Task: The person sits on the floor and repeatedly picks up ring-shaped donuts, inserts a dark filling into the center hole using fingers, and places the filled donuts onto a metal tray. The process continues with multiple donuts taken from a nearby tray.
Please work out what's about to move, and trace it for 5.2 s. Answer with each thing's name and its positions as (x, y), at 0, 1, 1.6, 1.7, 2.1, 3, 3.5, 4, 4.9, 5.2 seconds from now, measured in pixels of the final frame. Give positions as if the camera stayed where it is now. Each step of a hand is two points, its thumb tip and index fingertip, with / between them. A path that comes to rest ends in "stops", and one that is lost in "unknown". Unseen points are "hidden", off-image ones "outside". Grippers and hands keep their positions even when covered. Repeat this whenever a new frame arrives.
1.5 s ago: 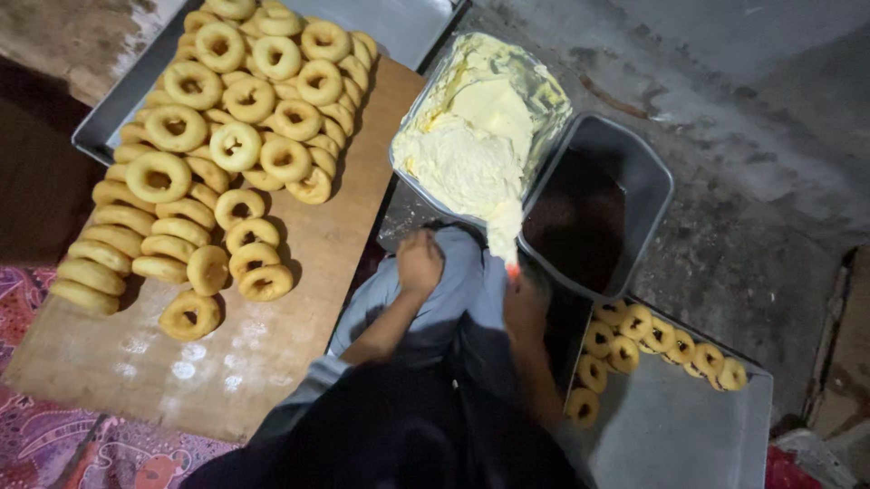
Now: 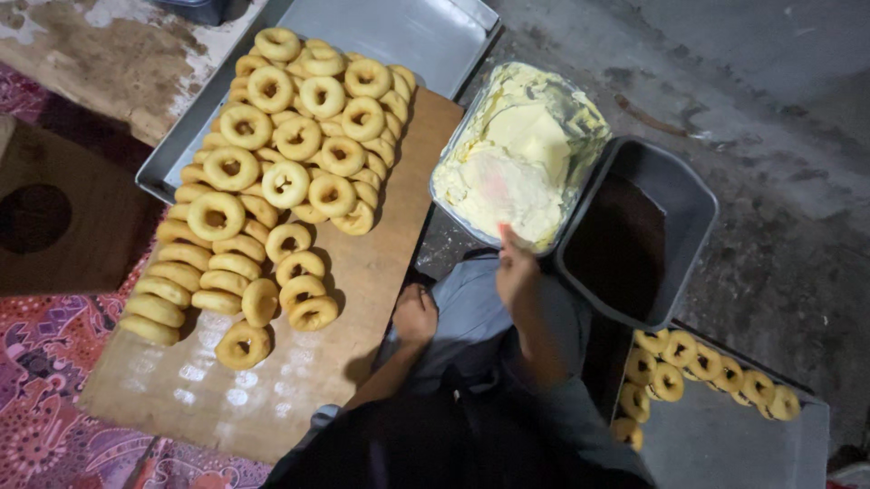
orange spatula: (503, 224) (449, 147) stops
pale ring donut: (284, 183) (248, 204) (472, 306) (470, 305) (520, 325) (607, 358) (509, 200) (498, 190) (636, 275) (649, 280)
golden ring donut: (332, 193) (283, 177) (446, 302) (451, 315) (432, 325) (456, 245) (456, 266) (444, 240) (597, 262) (583, 250)
left hand: (424, 290)/(423, 287) (283, 175)/(246, 192) (448, 297)/(434, 287) (451, 299)/(443, 287) (420, 308)/(429, 302) (471, 263)/(461, 249) (430, 260)/(453, 254) (422, 242)/(437, 237) (590, 271)/(588, 263) (574, 255)/(576, 253)
right hand: (516, 246)/(515, 219) (524, 227)/(541, 208) (489, 310)/(486, 291) (472, 323)/(476, 299) (517, 342)/(524, 317) (622, 372)/(623, 356) (499, 217)/(507, 199) (483, 217)/(483, 200) (627, 284)/(629, 279) (659, 296)/(656, 278)

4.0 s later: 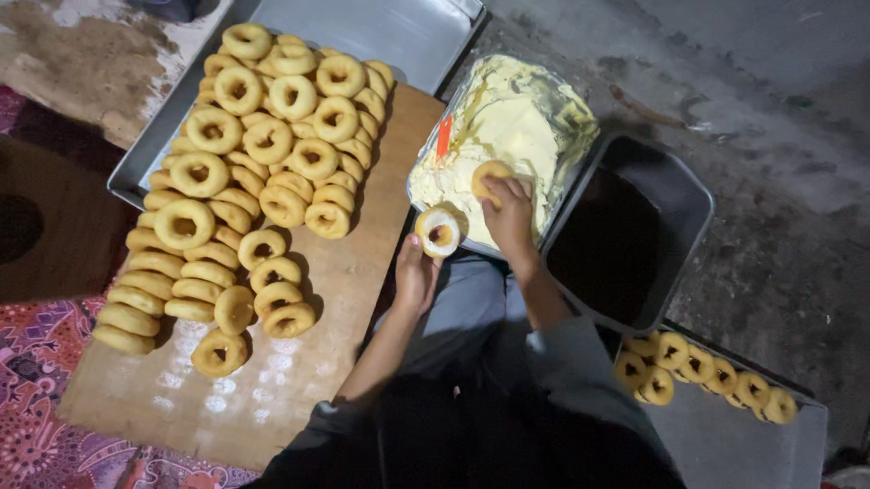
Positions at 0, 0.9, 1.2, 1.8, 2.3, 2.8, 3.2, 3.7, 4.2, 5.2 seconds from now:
gray tub of chocolate sprinkles: (629, 232) (629, 232) (629, 232) (629, 232) (629, 232) (629, 232) (629, 232) (629, 232) (634, 229) (601, 212)
pale ring donut: (492, 182) (629, 264) (635, 271) (635, 301) (796, 448) (808, 407) (790, 402) stops
golden ring donut: (438, 232) (594, 251) (578, 238) (616, 293) (780, 445) hidden hidden hidden hidden hidden
golden ring donut: (288, 321) (288, 321) (288, 321) (288, 321) (288, 321) (288, 321) (288, 321) (288, 321) (288, 321) (268, 304)
golden ring donut: (279, 299) (279, 299) (279, 299) (279, 299) (279, 299) (279, 299) (279, 299) (279, 299) (279, 299) (254, 285)
left hand: (415, 235)/(430, 230) (590, 261)/(588, 253) (575, 244)/(577, 242) (610, 285)/(607, 276) (529, 268)/(532, 255) (487, 278)/(489, 266) (471, 298)/(471, 285) (338, 337)/(329, 329) (319, 350)/(310, 339) (265, 312)/(223, 300)
right hand: (477, 209)/(476, 191) (629, 273)/(631, 268) (662, 288)/(660, 269) (654, 312)/(648, 301) (820, 452)/(811, 447) (838, 408)/(815, 405) (695, 328)/(690, 319) (583, 297)/(583, 292) (577, 280)/(574, 276) (576, 276)/(573, 272)

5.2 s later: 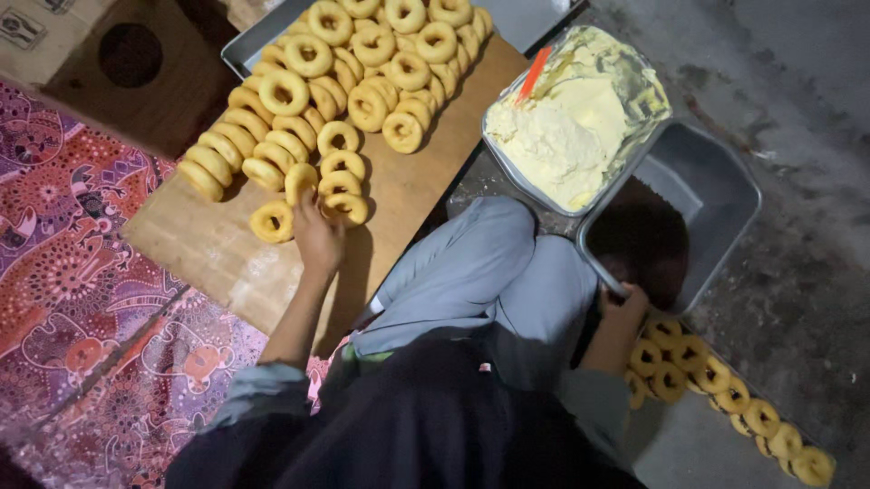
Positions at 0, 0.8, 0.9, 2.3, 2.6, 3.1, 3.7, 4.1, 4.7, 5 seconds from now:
golden ring donut: (345, 209) (469, 245) (469, 243) (495, 191) (489, 187) (514, 192) (528, 214) (573, 249) (633, 250) (648, 256)
golden ring donut: (340, 187) (490, 250) (489, 250) (547, 154) (529, 173) (550, 195) (602, 214) (675, 253) (688, 260) (673, 255)
left hand: (339, 217)/(311, 192) (458, 233)/(484, 236) (459, 226)/(485, 229) (475, 171)/(498, 170) (472, 174)/(498, 170) (498, 190)/(514, 181) (514, 206)/(530, 200) (572, 236)/(583, 242) (630, 238)/(644, 243) (646, 244)/(662, 248)
right hand: (626, 277)/(624, 273) (510, 250)/(519, 234) (502, 248)/(508, 235) (543, 162)/(549, 147) (523, 190)/(530, 172) (555, 201)/(560, 188) (574, 232)/(590, 202) (652, 261)/(666, 249) (680, 279)/(698, 263) (668, 270)/(696, 257)

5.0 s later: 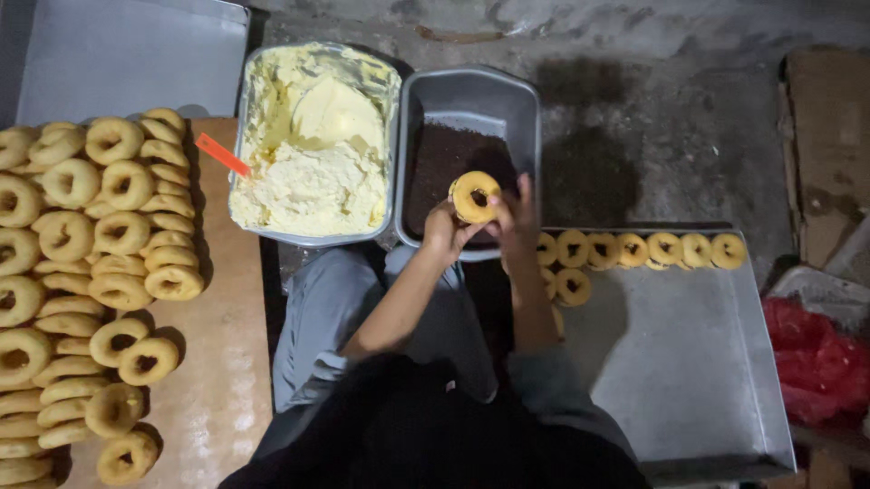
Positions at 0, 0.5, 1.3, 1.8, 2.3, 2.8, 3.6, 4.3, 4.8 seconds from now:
golden ring donut: (476, 196) (622, 283) (600, 280) (587, 278) stops
golden ring donut: (147, 361) (147, 361) (138, 329) (115, 302) (288, 313) (268, 283) (234, 219) (267, 195) (255, 235)
golden ring donut: (120, 341) (120, 341) (120, 341) (82, 318) (264, 317) (244, 296) (249, 244) (257, 250) (263, 260)
left hand: (454, 197)/(472, 188) (338, 294)/(336, 274) (146, 321)/(134, 350) (120, 294)/(115, 319) (310, 294)/(286, 297) (251, 278)/(265, 250) (242, 243)/(265, 224) (251, 253)/(268, 232) (259, 257)/(276, 239)
right hand: (479, 214)/(490, 188) (611, 264)/(607, 261) (565, 240)/(568, 239) (503, 252)/(503, 244) (313, 331)/(306, 312) (309, 289)/(287, 275) (269, 217)/(250, 203) (285, 202)/(274, 187) (287, 249)/(273, 232)

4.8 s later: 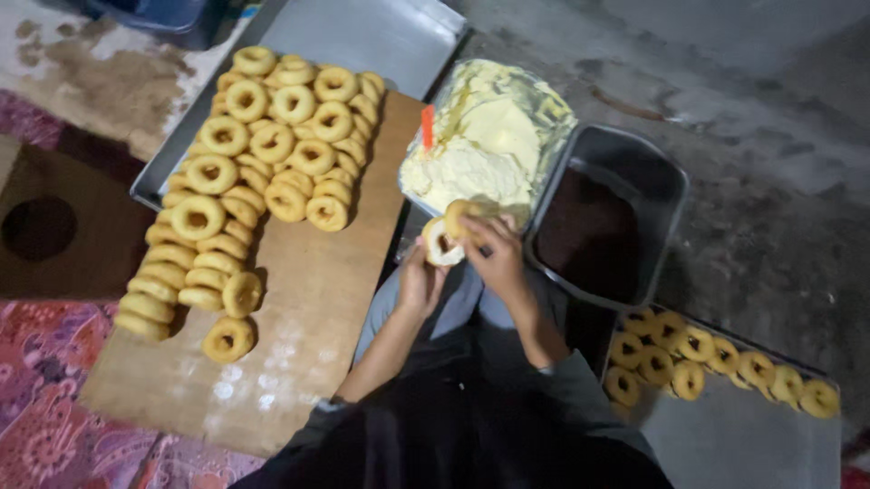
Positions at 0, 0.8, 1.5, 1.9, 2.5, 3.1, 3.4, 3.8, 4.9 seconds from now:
golden ring donut: (465, 219) (614, 268) (607, 240) (589, 237) (750, 401) (713, 395) stops
golden ring donut: (442, 242) (586, 241) (560, 236) (582, 243) hidden hidden hidden hidden hidden
golden ring donut: (326, 213) (326, 213) (326, 213) (326, 213) (326, 213) (326, 213) (306, 189) (349, 227) (413, 230)
golden ring donut: (333, 194) (333, 194) (333, 194) (333, 194) (333, 194) (333, 194) (333, 194) (341, 221) (450, 170)
left hand: (420, 238)/(439, 228) (585, 243)/(591, 227) (543, 233)/(559, 228) (560, 235)/(579, 234) (474, 248)/(475, 232) (313, 261)/(284, 258) (328, 200)/(307, 186) (347, 227)/(336, 228) (392, 214)/(409, 216)
right hand: (466, 241)/(467, 222) (638, 271)/(624, 260) (612, 246)/(621, 236) (633, 238)/(653, 228) (764, 405)/(765, 397) (726, 332)/(731, 329) (603, 244)/(621, 235) (466, 259)/(453, 250) (445, 195)/(442, 180)

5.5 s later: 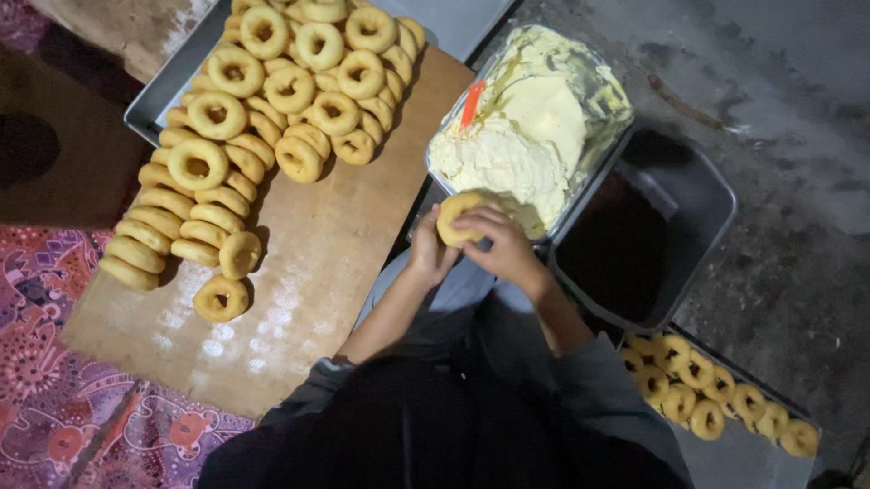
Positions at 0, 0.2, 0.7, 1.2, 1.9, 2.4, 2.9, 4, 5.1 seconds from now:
golden ring donut: (450, 227) (477, 243) (611, 254) (601, 263) hidden hidden hidden hidden hidden
golden ring donut: (466, 213) (518, 225) (652, 287) (636, 263) (676, 454) hidden hidden (713, 426) (713, 426)
golden ring donut: (220, 299) (220, 299) (220, 299) (220, 299) (220, 299) (220, 299) (254, 290) (443, 312) (454, 221)
golden ring donut: (239, 254) (239, 254) (239, 254) (239, 254) (239, 254) (239, 254) (239, 254) (452, 318) (472, 200)
left hand: (434, 208)/(457, 205) (463, 224)/(486, 222) (618, 263)/(619, 247) (599, 247)/(618, 249) (490, 283)/(494, 268) (318, 329)/(307, 317) (251, 302)/(225, 297) (435, 329)/(445, 306) (433, 205)/(459, 200)
right hand: (472, 234)/(466, 216) (510, 245)/(516, 227) (666, 292)/(667, 287) (654, 281)/(674, 270) (685, 454)/(685, 447) (636, 341)/(645, 337) (575, 268)/(582, 270) (460, 308)/(456, 285) (483, 218)/(482, 196)

